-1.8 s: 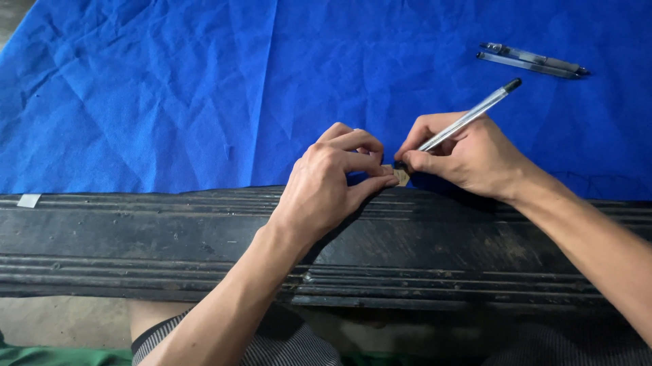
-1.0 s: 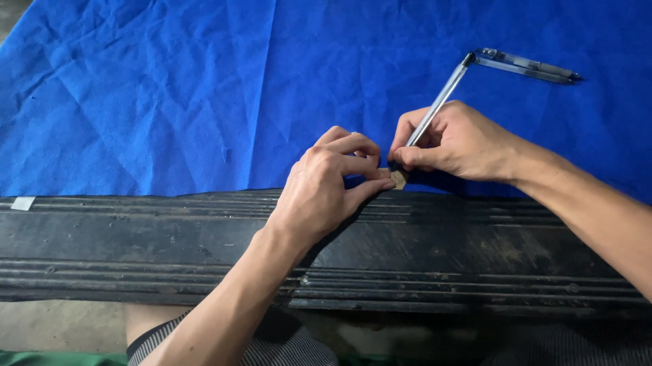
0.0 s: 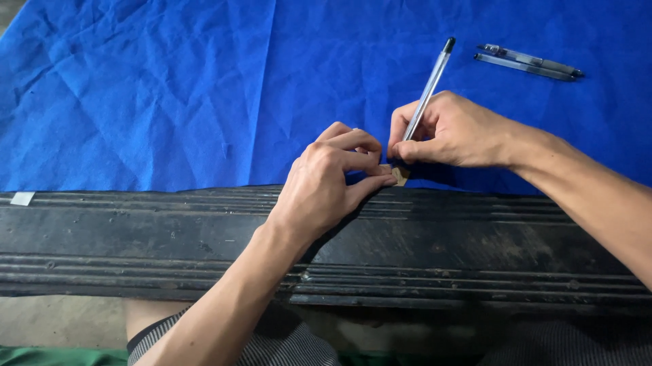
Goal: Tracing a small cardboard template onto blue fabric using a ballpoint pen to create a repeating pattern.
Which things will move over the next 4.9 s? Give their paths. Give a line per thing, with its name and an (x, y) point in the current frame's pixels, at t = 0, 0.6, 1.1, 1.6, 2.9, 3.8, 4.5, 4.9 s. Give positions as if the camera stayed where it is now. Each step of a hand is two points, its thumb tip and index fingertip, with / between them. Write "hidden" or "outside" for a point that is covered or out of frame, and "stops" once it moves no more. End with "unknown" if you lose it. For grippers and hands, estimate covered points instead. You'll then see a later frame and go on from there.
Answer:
clear ballpoint pen with black ends: (425, 99) (429, 100) (434, 100) (437, 99) (444, 103) (449, 109) (523, 116) (510, 163)
left hand: (396, 175)/(369, 182) (394, 175)/(369, 180) (394, 175)/(374, 180) (394, 174)/(376, 180) (395, 175)/(380, 177) (397, 176)/(380, 178) (396, 175)/(381, 178) (394, 179)/(386, 176)
right hand: (391, 150)/(397, 160) (393, 150)/(397, 156) (394, 147)/(398, 152) (394, 145)/(401, 151) (398, 145)/(404, 150) (396, 151)/(401, 154) (447, 123)/(432, 121) (464, 135)/(445, 131)

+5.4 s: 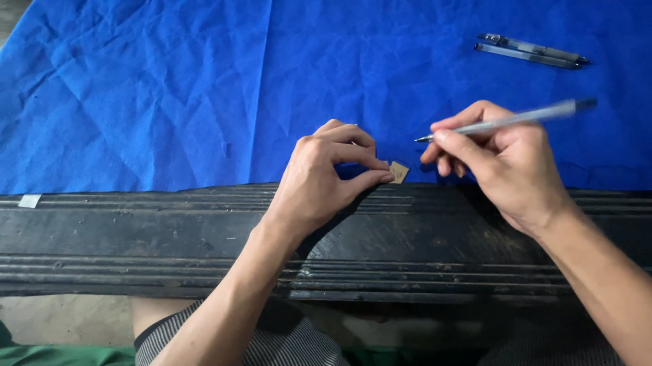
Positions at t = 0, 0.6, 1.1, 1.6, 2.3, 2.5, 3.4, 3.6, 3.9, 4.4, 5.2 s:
clear ballpoint pen with black ends: (505, 122) (494, 150) (492, 153) (493, 156) (496, 159) (497, 159) (462, 187) (470, 184) (471, 183) (471, 180) (472, 175)
left hand: (395, 173)/(386, 170) (392, 173)/(385, 169) (393, 174)/(386, 170) (391, 159)/(382, 113) (386, 163)/(373, 155) (385, 163)/(369, 161) (387, 177)/(377, 165) (388, 175)/(381, 164) (391, 175)/(384, 164) (390, 175)/(384, 163) (367, 150)/(373, 153)
right hand: (436, 138)/(435, 138) (424, 161)/(425, 161) (421, 164)/(429, 164) (420, 164)/(431, 166) (422, 166)/(435, 169) (425, 167)/(435, 170) (395, 188)/(400, 164) (400, 185)/(406, 164) (402, 183)/(408, 164) (401, 183)/(407, 164) (405, 176)/(403, 165)

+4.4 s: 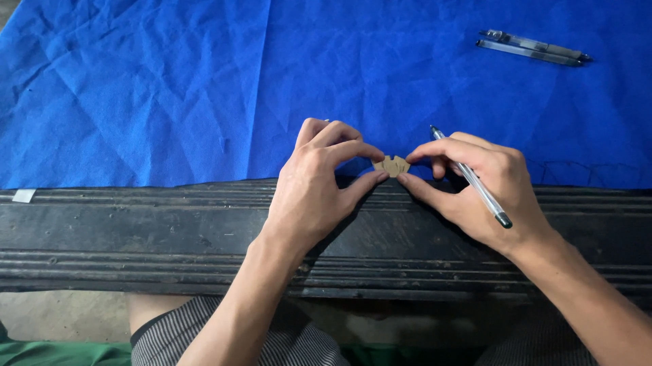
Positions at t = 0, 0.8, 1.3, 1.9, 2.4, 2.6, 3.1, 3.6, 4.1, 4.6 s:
clear ballpoint pen with black ends: (471, 177) (472, 171) (470, 172) (470, 173) (470, 172) (469, 173) (430, 197) (400, 204) (378, 210) (371, 217)
left hand: (389, 171)/(383, 159) (366, 146)/(372, 149) (395, 164)/(393, 163) (400, 167)/(382, 158) (399, 176)/(386, 149) (394, 175)/(388, 140) (389, 166)/(384, 139) (391, 169)/(384, 138) (383, 159)/(384, 140) (390, 165)/(383, 138)
right hand: (400, 179)/(407, 161) (405, 173)/(403, 161) (403, 172)/(401, 162) (401, 172)/(401, 164) (405, 174)/(404, 164) (402, 175)/(401, 165) (391, 171)/(408, 168) (376, 178)/(383, 190) (374, 179)/(363, 156) (374, 182)/(374, 197)

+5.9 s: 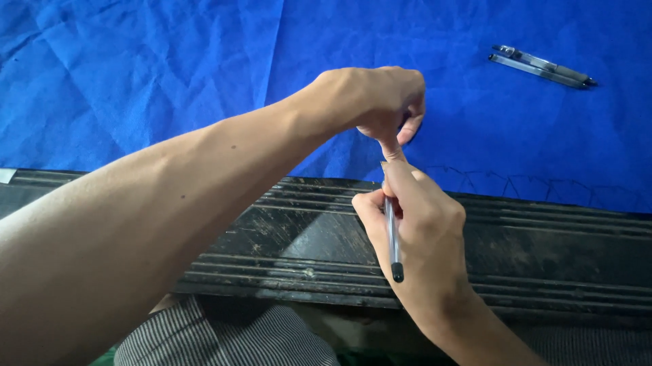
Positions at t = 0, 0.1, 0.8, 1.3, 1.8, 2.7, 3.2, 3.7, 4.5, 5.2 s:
clear ballpoint pen with black ends: (391, 226) (388, 218) (394, 227) (405, 245) (399, 233) (397, 220) (394, 213) (397, 236) (532, 171) (491, 157)
left hand: (397, 166)/(396, 144) (396, 166)/(396, 146) (397, 173)/(394, 144) (400, 175)/(392, 143) (399, 173)/(394, 145) (392, 159)/(396, 146) (389, 155)/(395, 145) (397, 171)/(394, 145) (396, 158)/(392, 149) (393, 156)/(385, 147)
right hand: (392, 187)/(380, 136) (390, 184)/(382, 167) (391, 187)/(386, 168) (397, 196)/(393, 162) (392, 192)/(397, 190) (394, 185)/(380, 138) (385, 182)/(375, 141) (395, 191)/(391, 199) (505, 120)/(490, 120) (452, 148)/(453, 117)

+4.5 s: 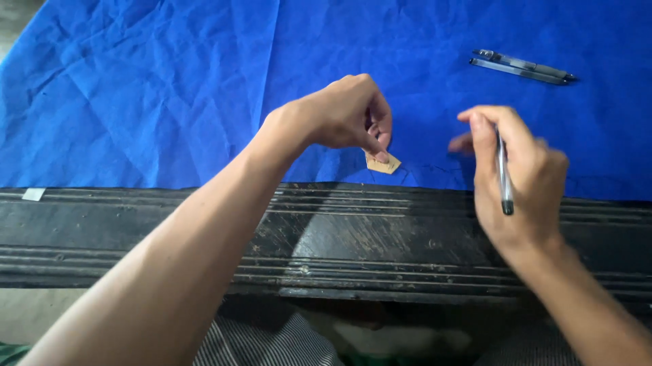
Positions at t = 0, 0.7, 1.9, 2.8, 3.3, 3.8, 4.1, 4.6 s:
clear ballpoint pen with black ends: (502, 165) (470, 154) (457, 134) (454, 140) (452, 139) (451, 140) (492, 131) (443, 145)
small brown cardboard template: (383, 163) (372, 158) (360, 153) (361, 153) (361, 152) (362, 151) (363, 151) (364, 161)
left hand: (382, 161)/(377, 152) (375, 158)/(368, 150) (358, 159)/(354, 144) (361, 158)/(356, 144) (362, 157)/(357, 144) (361, 157)/(356, 143) (361, 159)/(357, 144) (349, 159)/(330, 120)
right hand: (473, 118)/(462, 119) (432, 148)/(432, 119) (382, 134)/(416, 158) (382, 146)/(413, 170) (384, 148)/(419, 168) (385, 147)/(419, 167) (432, 96)/(418, 127) (394, 155)/(414, 137)

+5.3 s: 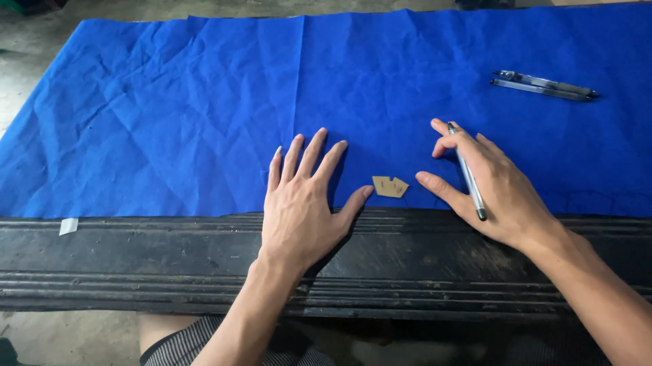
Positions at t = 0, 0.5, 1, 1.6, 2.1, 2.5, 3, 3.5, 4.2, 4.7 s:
clear ballpoint pen with black ends: (467, 172) (474, 166) (539, 100) (492, 126) (471, 120) (439, 95) (456, 172) (460, 171) (460, 170) (466, 173)
pair of clear and grey pens: (543, 86) (543, 86) (546, 86) (484, 121) (460, 116) (422, 98) stops
left hand: (370, 189)/(344, 142) (371, 193)/(361, 149) (372, 203)/(388, 184) (373, 200)/(390, 179) (373, 199)/(389, 178) (372, 198)/(388, 179) (379, 189)/(381, 177) (378, 195)/(381, 191) (379, 197)/(380, 193) (385, 197)/(380, 192)
right hand: (421, 182)/(433, 162) (449, 151)/(440, 144) (532, 99)/(524, 75) (474, 131)/(461, 115) (448, 127)/(436, 105) (416, 102)/(408, 77) (416, 176)/(410, 146) (420, 170)/(416, 146) (420, 160)/(413, 147) (429, 163)/(417, 161)

